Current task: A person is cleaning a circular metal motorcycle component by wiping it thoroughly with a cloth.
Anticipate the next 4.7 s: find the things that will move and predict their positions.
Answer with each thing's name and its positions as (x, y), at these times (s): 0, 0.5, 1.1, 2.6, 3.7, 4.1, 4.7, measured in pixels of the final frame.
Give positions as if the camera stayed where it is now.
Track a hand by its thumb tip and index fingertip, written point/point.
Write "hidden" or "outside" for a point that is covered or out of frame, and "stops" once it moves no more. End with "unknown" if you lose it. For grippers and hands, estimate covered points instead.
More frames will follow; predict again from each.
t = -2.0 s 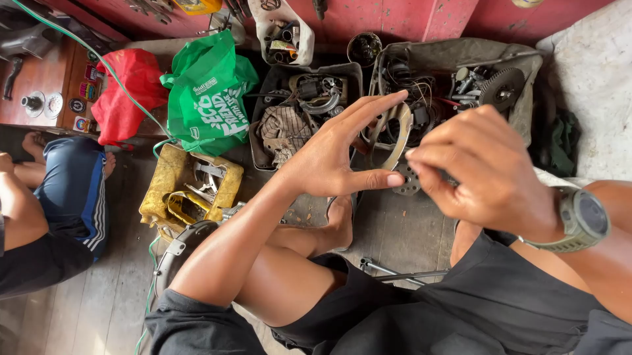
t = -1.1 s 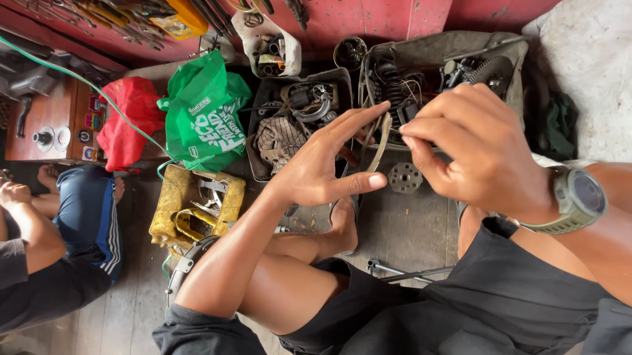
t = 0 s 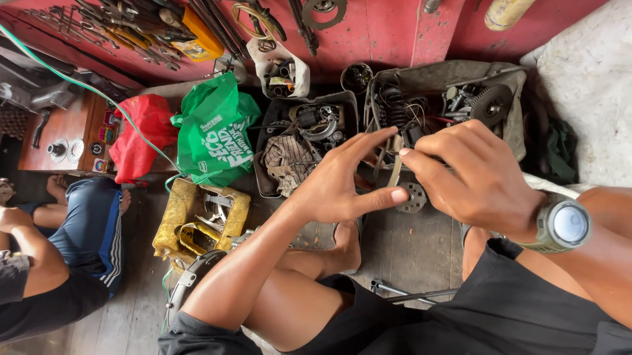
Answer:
circular metal clutch plate ring: (390, 161) (377, 156) (379, 157) (390, 169) (379, 157) (381, 163) (378, 180)
left hand: (399, 200)/(392, 130) (395, 194)/(378, 120) (397, 193)/(374, 115) (393, 212)/(401, 130) (392, 202)/(393, 127) (377, 208)/(393, 125) (349, 194)/(398, 134)
right hand: (417, 162)/(407, 152) (421, 151)/(410, 146) (425, 172)/(423, 167) (422, 167)/(423, 165) (416, 180)/(416, 178) (438, 156)/(436, 147) (435, 154)/(438, 145)

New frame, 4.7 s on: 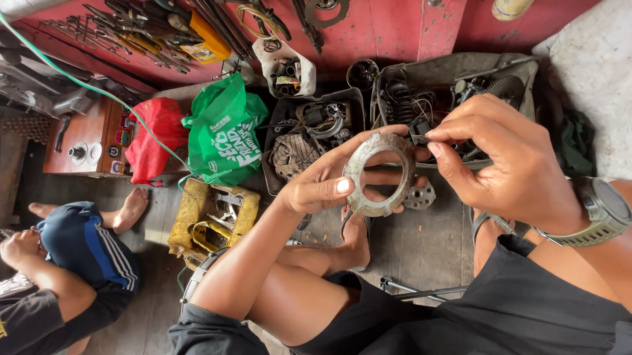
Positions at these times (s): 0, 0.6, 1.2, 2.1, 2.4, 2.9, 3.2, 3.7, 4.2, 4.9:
circular metal clutch plate ring: (379, 175) (391, 177) (394, 178) (397, 170) (396, 170) (395, 170) (395, 168) (394, 168) (395, 167) (404, 169)
small thin scraping piece: (421, 138) (404, 156) (393, 150) hidden hidden hidden hidden hidden hidden (401, 143)
left hand: (350, 188)/(399, 128) (361, 186)/(410, 132) (362, 150)/(409, 135) (366, 152)/(415, 139) (364, 151)/(413, 137) (366, 155)/(417, 138) (366, 149)/(415, 136) (370, 148)/(421, 136) (369, 146)/(420, 136) (375, 162)/(419, 128)
right hand: (436, 147)/(438, 138) (420, 168)/(419, 157) (407, 164)/(408, 154) (405, 168)/(407, 167) (404, 166)/(409, 165) (405, 167)/(407, 163) (405, 166)/(410, 164) (403, 169)/(403, 170) (401, 170)/(399, 175) (411, 159)/(412, 146)

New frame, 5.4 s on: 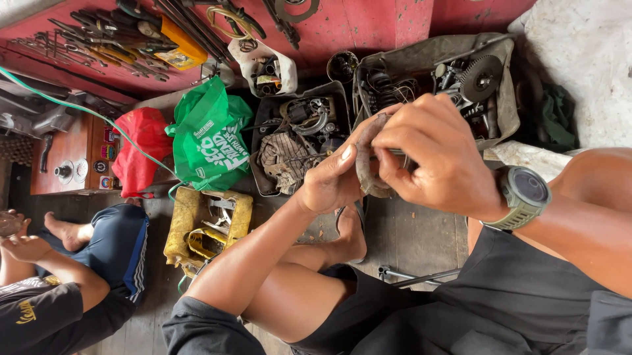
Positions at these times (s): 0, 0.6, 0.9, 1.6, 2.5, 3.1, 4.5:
left hand: (356, 151)/(403, 108) (355, 154)/(399, 114) (356, 152)/(402, 111) (356, 155)/(400, 113) (354, 148)/(395, 120) (358, 152)/(406, 118) (359, 152)/(399, 124)

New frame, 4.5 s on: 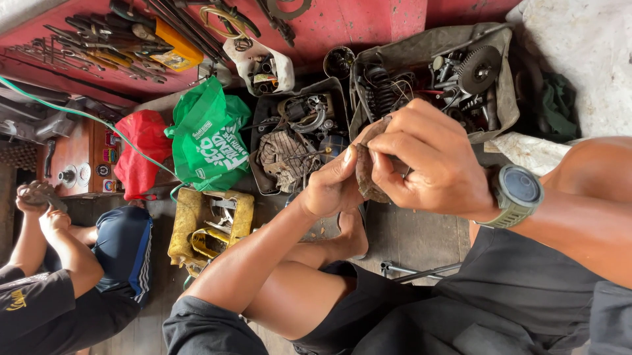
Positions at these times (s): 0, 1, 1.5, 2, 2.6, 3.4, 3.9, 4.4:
left hand: (354, 151)/(395, 122) (357, 150)/(398, 122) (356, 153)/(399, 122) (357, 155)/(397, 122) (357, 157)/(396, 122) (349, 144)/(392, 153) (351, 146)/(387, 161) (350, 143)/(371, 178)
right hand: (376, 152)/(373, 149) (374, 157)/(374, 153) (376, 155)/(376, 152) (375, 156)/(375, 153) (376, 154)/(376, 153) (375, 157)/(373, 159) (376, 157)/(374, 159) (376, 159)/(372, 163)

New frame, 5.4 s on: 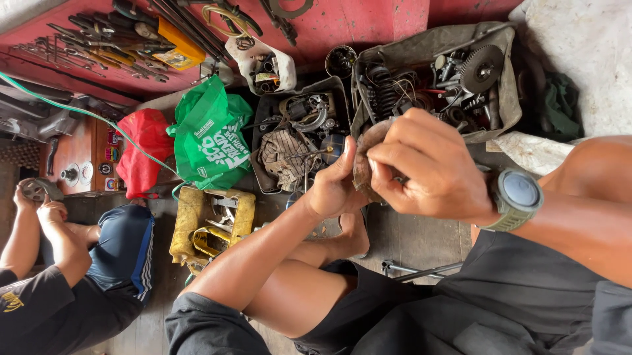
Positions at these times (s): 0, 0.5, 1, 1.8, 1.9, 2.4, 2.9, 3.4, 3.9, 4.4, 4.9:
left hand: (347, 141)/(390, 147) (349, 143)/(393, 139) (350, 141)/(390, 150) (351, 141)/(392, 134) (350, 141)/(388, 157) (350, 138)/(395, 133) (351, 140)/(394, 146) (351, 142)/(380, 164) (351, 139)/(396, 139) (351, 139)/(396, 137) (352, 142)/(397, 148)

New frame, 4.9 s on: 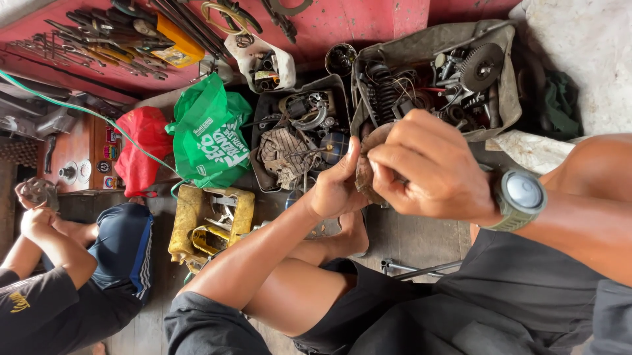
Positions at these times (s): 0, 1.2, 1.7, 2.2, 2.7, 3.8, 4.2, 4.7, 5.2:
left hand: (353, 140)/(398, 147) (353, 142)/(399, 133) (351, 141)/(384, 165) (352, 137)/(399, 133) (354, 138)/(400, 135) (358, 140)/(391, 152) (359, 141)/(394, 144) (361, 140)/(396, 143) (367, 135)/(409, 130)
right hand: (377, 156)/(373, 158) (377, 159)/(376, 164) (377, 159)/(376, 164) (377, 159)/(374, 164) (379, 155)/(375, 157) (380, 158)/(375, 163) (380, 156)/(374, 158) (379, 157)/(376, 161) (390, 155)/(388, 162)

